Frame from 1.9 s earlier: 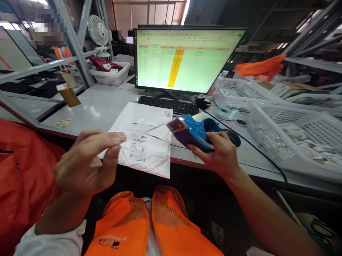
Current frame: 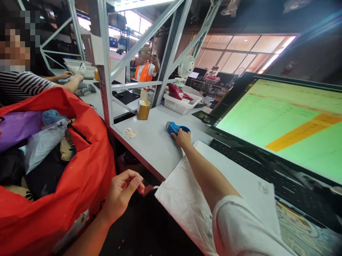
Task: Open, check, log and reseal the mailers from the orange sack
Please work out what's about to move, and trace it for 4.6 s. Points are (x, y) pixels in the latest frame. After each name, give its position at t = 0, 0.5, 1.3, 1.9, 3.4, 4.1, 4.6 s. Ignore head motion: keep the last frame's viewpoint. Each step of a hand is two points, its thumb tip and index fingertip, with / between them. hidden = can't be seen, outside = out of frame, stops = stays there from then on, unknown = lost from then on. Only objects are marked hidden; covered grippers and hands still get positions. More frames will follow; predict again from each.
white padded mailer: (214, 196) (214, 196) (214, 196) (214, 196) (214, 196) (247, 218) (235, 214)
clear tape strip: (151, 188) (177, 184) (273, 240) (280, 213) (217, 179) (199, 174) (198, 175)
left hand: (140, 175)/(142, 182) (176, 171)/(173, 173) (249, 213)/(235, 205) (283, 206)/(256, 191) (207, 186)/(193, 180) (187, 184)/(190, 181) (185, 185)/(188, 183)
right hand: (173, 133)/(179, 133) (185, 165)/(165, 175) outside/(284, 243) (312, 236)/(272, 218) (224, 166)/(225, 164) (208, 167)/(204, 164) (206, 168)/(201, 166)

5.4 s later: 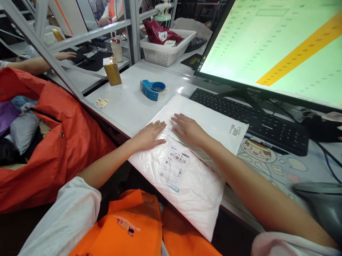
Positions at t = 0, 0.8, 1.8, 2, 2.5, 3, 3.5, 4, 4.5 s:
blue tape dispenser: (152, 90) (152, 90) (150, 88) (152, 86) (257, 206) outside (304, 210) (144, 99) (124, 78)
clear tape strip: hidden hidden hidden hidden hidden (218, 231) (202, 168) (135, 128) (112, 94)
left hand: (165, 141)/(167, 125) (163, 141)/(161, 123) (155, 129)/(156, 120) (136, 118)/(140, 113) outside/(247, 231) (206, 254)/(220, 254) (136, 226)/(148, 217) (129, 169)/(139, 162) (103, 108)/(109, 104)
right hand: (172, 127)/(170, 119) (184, 118)/(178, 115) (144, 94)/(150, 91) (154, 96)/(158, 91) (250, 226)/(249, 215) outside (299, 227)/(321, 207) (137, 108)/(151, 104) (118, 83)/(127, 80)

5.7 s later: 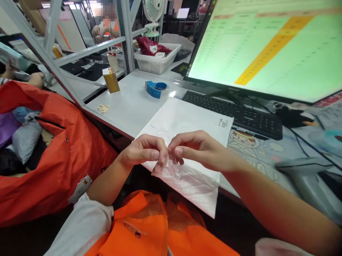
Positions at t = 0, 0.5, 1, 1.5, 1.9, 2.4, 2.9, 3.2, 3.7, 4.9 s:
blue tape dispenser: (156, 89) (156, 89) (156, 89) (156, 89) (156, 89) (156, 89) (156, 89) (156, 89) (156, 89) (167, 121)
clear tape strip: (167, 162) (225, 168) (241, 158) (238, 149) (199, 147) (191, 147) (190, 147) (192, 145) (194, 143) hidden
left hand: (160, 154)/(160, 160) (181, 149)/(175, 150) (176, 154)/(178, 144) (182, 139)/(182, 132) (173, 132)/(173, 128) (166, 134)/(169, 131) (165, 134)/(162, 124) (179, 144)/(183, 136) (185, 152)/(180, 130) (128, 141)/(129, 108)
right hand: (172, 153)/(169, 155) (279, 178)/(280, 183) (323, 154)/(320, 159) (332, 147)/(337, 154) (238, 156)/(238, 163) (218, 158)/(221, 164) (219, 161)/(227, 166) (205, 155)/(202, 143) (209, 176)/(213, 157) (172, 133)/(167, 123)

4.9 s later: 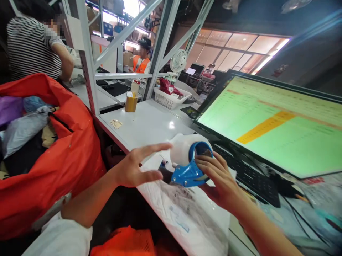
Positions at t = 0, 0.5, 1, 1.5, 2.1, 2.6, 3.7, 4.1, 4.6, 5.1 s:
blue tape dispenser: (189, 162) (221, 213) (225, 218) (239, 182) (158, 119) (163, 115) stops
clear tape strip: hidden (201, 216) (195, 202) (187, 178) (186, 173) (130, 140) (232, 199) (240, 195) (216, 187) (204, 178)
left hand: (162, 178)/(169, 145) (199, 228)/(209, 228) (191, 194)/(189, 191) (166, 203)/(174, 204) (168, 154)/(165, 149) (120, 132)/(124, 135) (272, 177)/(243, 168) (286, 167)/(261, 162) (196, 163)/(192, 160) (186, 160)/(184, 157)
right hand: (193, 176)/(190, 165) (233, 243)/(228, 227) outside/(245, 235) (238, 196)/(245, 191) (153, 122)/(158, 123) (156, 117)/(163, 117) (248, 239)/(224, 208) (228, 218)/(220, 204) (251, 211)/(237, 198) (222, 194)/(225, 189)

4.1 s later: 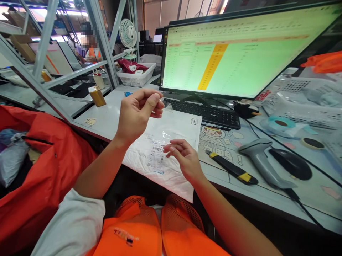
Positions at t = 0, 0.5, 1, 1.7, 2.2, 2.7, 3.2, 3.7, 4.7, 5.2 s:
clear tape strip: (166, 128) (175, 133) (171, 132) (171, 133) (171, 132) (164, 130) (157, 131) (162, 131) hidden hidden
left hand: (162, 92)/(159, 97) (155, 122)/(154, 122) (153, 124)/(152, 123) (153, 126)/(153, 125) (150, 127)/(153, 123) (151, 127)/(153, 124) (150, 128)/(152, 125) (163, 133)/(159, 124) (176, 138)/(174, 128) (175, 138)/(174, 128)
right hand: (170, 148)/(171, 143) (196, 138)/(194, 135) (186, 137)/(190, 133) (187, 139)/(189, 134) (189, 139)/(191, 136) (175, 131)/(174, 130) (153, 138)/(154, 129) (165, 143)/(166, 132) unknown

